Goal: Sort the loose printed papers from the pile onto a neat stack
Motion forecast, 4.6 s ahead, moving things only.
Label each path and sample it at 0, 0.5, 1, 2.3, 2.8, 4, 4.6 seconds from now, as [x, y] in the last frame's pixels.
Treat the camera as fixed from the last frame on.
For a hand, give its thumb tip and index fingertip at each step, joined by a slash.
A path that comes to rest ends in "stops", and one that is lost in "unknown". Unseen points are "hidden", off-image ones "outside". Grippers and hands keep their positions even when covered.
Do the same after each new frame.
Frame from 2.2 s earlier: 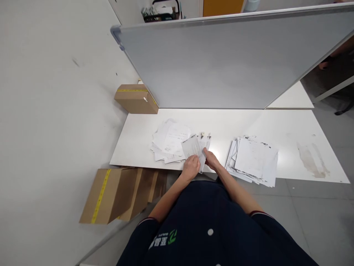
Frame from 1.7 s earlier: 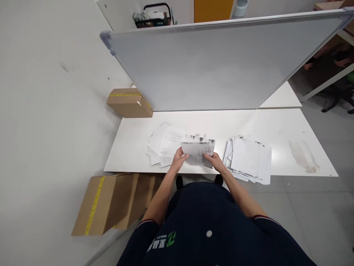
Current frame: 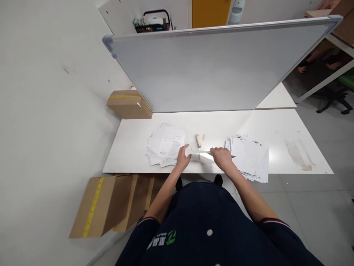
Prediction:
printed paper sheets with dark edge marks: [206, 154] [202, 156] [213, 161] [213, 156] [219, 154] [242, 156] [242, 156]
white sheets with printed tables: hidden hidden [172, 143] [172, 143] [172, 143] [179, 146] [204, 144]
left hand: [191, 154]/[188, 145] [193, 155]/[196, 153] [192, 153]/[193, 148] [195, 151]/[200, 145] [193, 151]/[194, 143] [186, 154]/[185, 156] [175, 157]/[174, 158]
right hand: [216, 154]/[213, 154] [213, 156]/[210, 156] [218, 160]/[218, 161] [218, 156]/[219, 156] [225, 155]/[226, 155] [188, 149]/[187, 152] [213, 145]/[210, 144]

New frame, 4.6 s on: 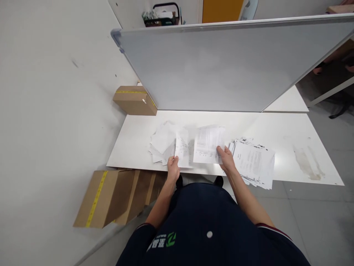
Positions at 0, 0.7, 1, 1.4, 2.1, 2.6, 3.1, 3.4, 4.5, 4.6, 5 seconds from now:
white sheets with printed tables: [208, 145] [193, 154] [199, 158] [202, 152] [204, 154] [204, 157] [201, 157] [209, 159] [215, 159] [216, 159] [247, 160]
left hand: [178, 156]/[177, 158] [187, 160]/[186, 159] [191, 163]/[190, 159] [192, 153]/[192, 152] [194, 152]/[195, 150] [189, 151]/[188, 149] [192, 159]/[196, 156] [193, 154]/[193, 149] [200, 154]/[204, 146] [199, 154]/[203, 146] [169, 148]/[164, 142]
right hand: [217, 147]/[214, 145] [201, 157]/[202, 157] [205, 156]/[204, 154] [209, 154]/[207, 152] [208, 156]/[207, 154] [213, 157]/[209, 154] [212, 158]/[210, 158] [216, 156]/[215, 157] [219, 159]/[220, 159] [221, 159]/[222, 159] [253, 160]/[256, 160]

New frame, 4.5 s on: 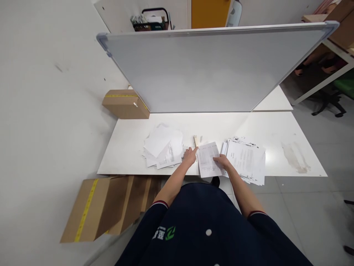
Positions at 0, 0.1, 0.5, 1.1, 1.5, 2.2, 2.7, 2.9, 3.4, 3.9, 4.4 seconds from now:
white sheets with printed tables: [209, 160] [211, 159] [240, 158] stops
white printed form sheets: [158, 140] [158, 140] [158, 141] [155, 139] [182, 156] [193, 165] [191, 164] [191, 161] [193, 158] [193, 156] [197, 155]
left hand: [194, 155]/[198, 147] [194, 155]/[197, 147] [163, 151]/[157, 146] [156, 149]/[158, 150] [172, 158]/[173, 159] [163, 154]/[158, 151] [157, 154]/[158, 153] [156, 150]/[154, 146] [197, 166]/[199, 162] [184, 156]/[183, 150] [190, 155]/[190, 152]
right hand: [214, 159]/[215, 159] [215, 159]/[216, 159] [246, 158]/[249, 158] [220, 153]/[222, 147] [193, 152]/[188, 154] [200, 163]/[201, 152] [198, 161]/[196, 162] [197, 157]/[196, 161] [198, 154]/[195, 157] [202, 159]/[201, 157] [205, 155]/[204, 153]

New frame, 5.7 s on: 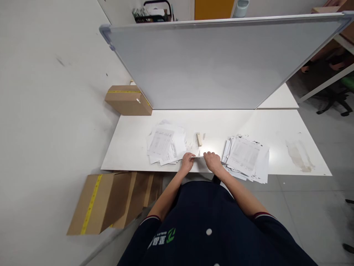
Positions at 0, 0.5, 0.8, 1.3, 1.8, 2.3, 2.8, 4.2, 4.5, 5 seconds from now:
white printed form sheets: [200, 157] [212, 163] [212, 159] [212, 157] [239, 158] [240, 155] [244, 157] stops
printed sheet paired with blank sheet: [160, 142] [160, 142] [160, 142] [160, 142] [161, 141] [160, 140] [187, 155] [195, 153] [196, 156] [199, 151]
left hand: [192, 158]/[196, 157] [191, 152]/[192, 147] [195, 150]/[198, 142] [196, 151]/[200, 144] [173, 147]/[169, 142] [165, 148]/[167, 150] [173, 151]/[175, 154] [194, 165]/[196, 167] [204, 171]/[205, 173] [186, 149]/[187, 144]
right hand: [208, 158]/[206, 158] [217, 161]/[216, 160] [216, 157]/[215, 156] [215, 155]/[214, 154] [245, 156]/[245, 155] [243, 149]/[248, 145] [199, 148]/[193, 152] [199, 148]/[198, 151] [198, 154]/[198, 152] [204, 150]/[202, 148]

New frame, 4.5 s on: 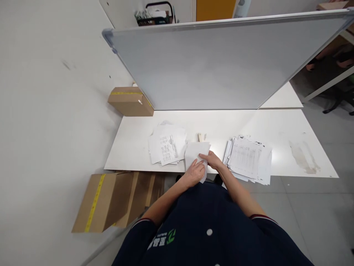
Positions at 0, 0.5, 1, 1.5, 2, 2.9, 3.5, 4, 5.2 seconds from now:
printed sheet paired with blank sheet: [197, 157] [200, 151] [202, 151] [202, 151] [202, 150] [201, 156] [214, 163] [213, 158] [247, 159]
left hand: [204, 172]/[206, 173] [187, 149]/[188, 145] [192, 151]/[193, 148] [192, 150]/[192, 146] [190, 148]/[192, 146] [192, 156]/[195, 154] [193, 152]/[195, 148] [197, 151]/[201, 143] [174, 162]/[175, 156]
right hand: [199, 154]/[199, 153] [205, 150]/[203, 149] [209, 152]/[208, 151] [207, 152]/[206, 150] [208, 152]/[206, 150] [212, 158]/[209, 158] [217, 162]/[218, 162] [216, 157]/[217, 156] [250, 152]/[257, 149]

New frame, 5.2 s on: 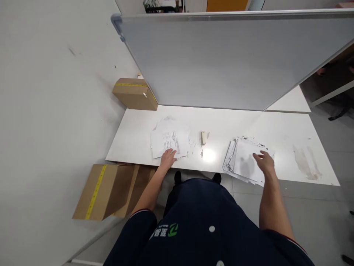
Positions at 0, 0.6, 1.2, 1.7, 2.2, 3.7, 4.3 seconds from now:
bold-print sheet paired with blank sheet: [169, 143] [185, 147] [201, 156] [201, 155] [198, 153] [206, 149] [204, 155]
left hand: [175, 158]/[177, 152] [185, 164]/[188, 163] [184, 155]/[183, 150] [179, 150]/[178, 154] [202, 167]/[206, 166] [197, 147]/[197, 147] [195, 155]/[198, 153]
right hand: [254, 154]/[260, 151] [200, 148]/[195, 154] [207, 157]/[205, 155] [206, 157]/[204, 154] [205, 151]/[201, 154] [211, 152]/[209, 151] [217, 157]/[213, 157]

